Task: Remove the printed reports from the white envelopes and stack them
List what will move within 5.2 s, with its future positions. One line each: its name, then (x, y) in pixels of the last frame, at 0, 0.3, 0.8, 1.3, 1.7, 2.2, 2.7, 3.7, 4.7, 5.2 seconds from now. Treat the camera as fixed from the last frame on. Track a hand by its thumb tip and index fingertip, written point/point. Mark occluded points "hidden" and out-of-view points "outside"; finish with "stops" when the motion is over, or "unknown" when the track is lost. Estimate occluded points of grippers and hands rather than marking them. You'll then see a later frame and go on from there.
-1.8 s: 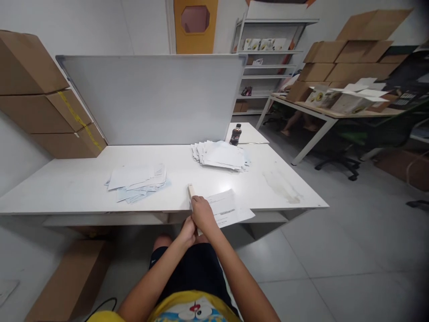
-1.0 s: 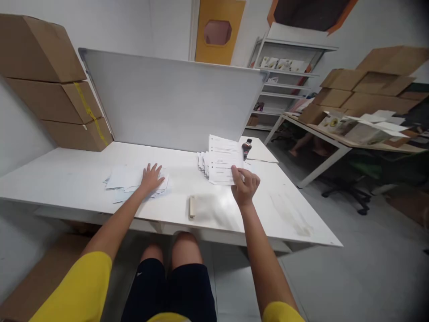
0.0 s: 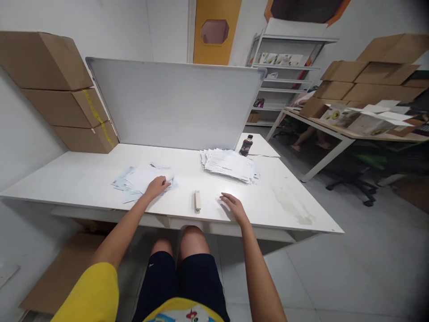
blank-backed white paper set: (147, 180) (149, 183) (165, 201) (190, 224) (192, 231) (180, 217) (188, 202) (201, 231) (227, 224) (221, 223)
blank white sheet: hidden hidden hidden (158, 190) (165, 197) hidden hidden hidden hidden hidden
left hand: (169, 183)/(165, 186) (170, 195)/(168, 190) (180, 223)/(182, 219) (163, 196)/(163, 189) (168, 215)/(171, 214) (184, 236)/(182, 223) (168, 200)/(166, 200) (182, 231)/(181, 237) (204, 222)/(203, 225) (198, 218)/(199, 220)
right hand: (223, 197)/(220, 194) (225, 197)/(222, 195) (204, 224)/(199, 219) (211, 229)/(210, 218) (209, 233)/(211, 224) (201, 226)/(198, 223) (205, 210)/(202, 208) (225, 238)/(223, 228) (203, 211)/(194, 206) (208, 223)/(194, 209)

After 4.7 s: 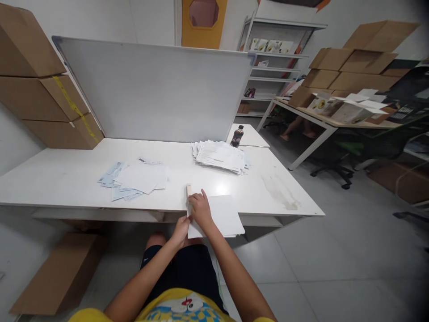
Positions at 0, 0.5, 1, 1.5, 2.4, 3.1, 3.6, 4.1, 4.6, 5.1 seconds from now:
blank-backed white paper set: (218, 217) (212, 216) (214, 201) (216, 157) (223, 160) stops
blank-backed white paper set: (141, 177) (141, 177) (141, 177) (141, 177) (135, 179) (156, 192) (157, 211) (159, 210) (171, 216) (186, 194)
left hand: (196, 216)/(196, 219) (190, 213)/(191, 215) (181, 210)/(182, 209) (179, 203)/(191, 193) (154, 188)/(154, 184) (138, 205)/(140, 204) (133, 221)/(135, 217) (143, 215)/(143, 211) (156, 218)/(157, 207) (168, 200)/(167, 193)
right hand: (195, 205)/(186, 201) (200, 217)/(185, 205) (242, 212)/(225, 198) (217, 166)/(215, 164) (216, 193)/(218, 186) (201, 215)/(196, 216) (180, 215)/(180, 218) (190, 209)/(190, 205) (193, 208)/(192, 204) (205, 204)/(206, 201)

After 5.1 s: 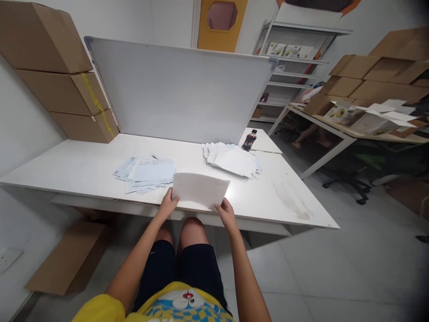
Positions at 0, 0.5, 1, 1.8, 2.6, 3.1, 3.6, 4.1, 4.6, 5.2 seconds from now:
blank-backed white paper set: (199, 191) (200, 202) (201, 201) (213, 225) (219, 212) (230, 202) (229, 161) stops
pale blue report: (153, 172) (153, 172) (153, 172) (153, 172) (153, 172) (153, 172) (153, 172) (153, 172) (155, 174) (163, 189)
left hand: (178, 196)/(177, 189) (175, 198)/(176, 197) (178, 200)/(179, 200) (182, 204)/(184, 197) (202, 200)/(206, 191) (202, 200)/(207, 191) (201, 200)/(202, 186) (192, 192)/(191, 181) (147, 181)/(134, 179) (152, 198)/(148, 190)
right hand: (216, 203)/(215, 201) (220, 203)/(216, 202) (223, 206)/(219, 205) (239, 231)/(235, 227) (240, 223)/(239, 220) (255, 209)/(254, 207) (243, 167)/(245, 166) (233, 194)/(239, 188) (234, 204)/(239, 198) (230, 207)/(223, 217)

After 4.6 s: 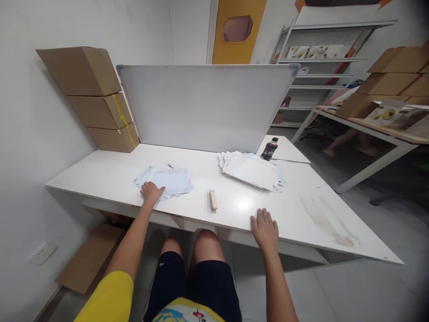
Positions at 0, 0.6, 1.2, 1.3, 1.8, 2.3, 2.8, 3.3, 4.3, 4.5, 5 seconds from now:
pale blue report: (171, 182) (178, 197) (187, 212) (188, 213) (187, 214) (192, 222) (189, 233) (183, 232) (192, 229) (204, 212) (207, 209)
white letterhead sheet: hidden hidden hidden hidden (151, 206) (146, 199) (134, 189) stops
left hand: (163, 187)/(152, 186) (168, 205)/(164, 197) (169, 204)/(169, 195) (166, 210)/(168, 201) (148, 212)/(147, 211) (128, 208)/(127, 212) (142, 214)/(129, 212) (156, 221)/(156, 223) (173, 229)/(173, 225) (178, 211)/(178, 208) (184, 207)/(184, 206)
right hand: (253, 218)/(259, 211) (249, 221)/(241, 231) (197, 225)/(197, 224) (198, 227)/(199, 226) (199, 226)/(199, 224) (204, 236)/(206, 235) (205, 249)/(207, 239) (201, 248)/(202, 240) (207, 247)/(206, 244) (221, 227)/(223, 222) (229, 216)/(227, 217)

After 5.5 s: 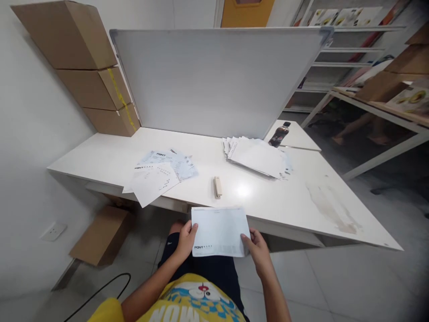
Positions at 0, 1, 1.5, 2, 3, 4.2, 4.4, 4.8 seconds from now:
pale blue report: (219, 232) (239, 201) (236, 201) (237, 202) (275, 154) (252, 160) stops
white sheet with printed table: (155, 183) (155, 183) (155, 183) (155, 183) (153, 182) (167, 198) (176, 198) (186, 203)
left hand: (198, 224)/(198, 229) (222, 208)/(221, 211) (219, 210)/(220, 211) (221, 211)/(219, 214) (156, 200)/(156, 189) (163, 215)/(159, 206) (174, 214)/(171, 206) (178, 215)/(177, 209)
right hand: (243, 233)/(244, 230) (221, 201)/(217, 187) (217, 202)/(214, 190) (220, 206)/(215, 189) (264, 163)/(263, 154) (204, 222)/(203, 212) (207, 215)/(206, 211) (208, 219)/(210, 213)

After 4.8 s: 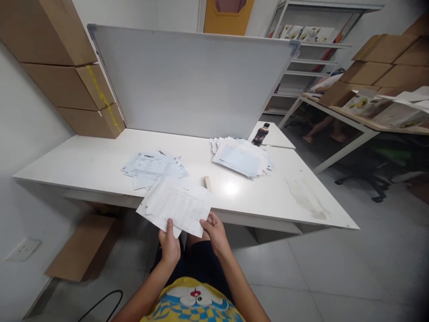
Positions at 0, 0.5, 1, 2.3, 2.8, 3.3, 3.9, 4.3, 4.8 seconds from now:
white sheet with printed table: (178, 205) (162, 211) (160, 218) (171, 184) (175, 190) stops
PONY testing report: hidden hidden (176, 243) (163, 215) (178, 212) (185, 210) (198, 207) (219, 191) (213, 220)
left hand: (170, 218)/(168, 212) (154, 221)/(155, 217) (169, 229)/(165, 221) (164, 227)/(159, 218) (178, 228)/(176, 220) (160, 223)/(163, 217) (177, 219)/(179, 215) (198, 203)/(195, 198) (189, 221)/(190, 222)
right hand: (201, 219)/(202, 213) (204, 207)/(201, 206) (192, 209)/(192, 215) (187, 220)/(188, 216) (200, 215)/(197, 212) (207, 210)/(204, 207) (222, 210)/(220, 204) (234, 202)/(234, 195) (235, 220)/(234, 212)

